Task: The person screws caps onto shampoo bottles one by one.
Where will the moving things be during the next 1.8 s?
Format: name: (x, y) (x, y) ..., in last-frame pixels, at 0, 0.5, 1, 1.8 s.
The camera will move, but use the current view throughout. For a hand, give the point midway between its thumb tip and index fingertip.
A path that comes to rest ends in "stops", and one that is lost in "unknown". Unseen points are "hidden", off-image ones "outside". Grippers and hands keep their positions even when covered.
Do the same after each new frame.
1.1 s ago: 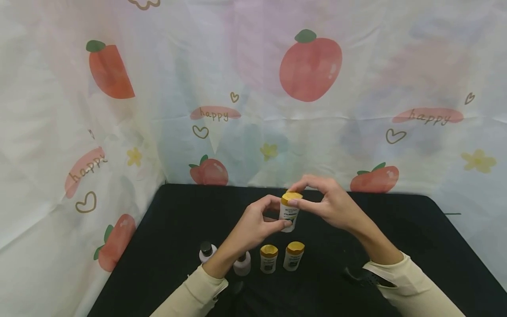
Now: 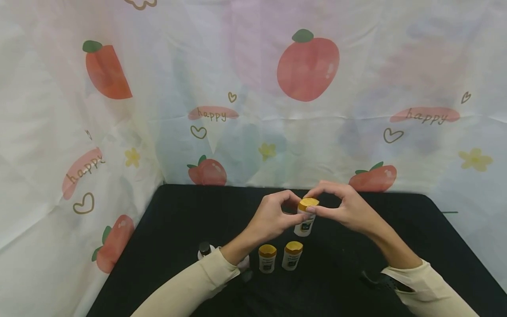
white bottle with gold cap: (306, 217) (312, 225) (316, 234) (315, 248)
left hand: (314, 212) (320, 219) (323, 229) (324, 242)
right hand: (316, 204) (323, 212) (326, 222) (326, 237)

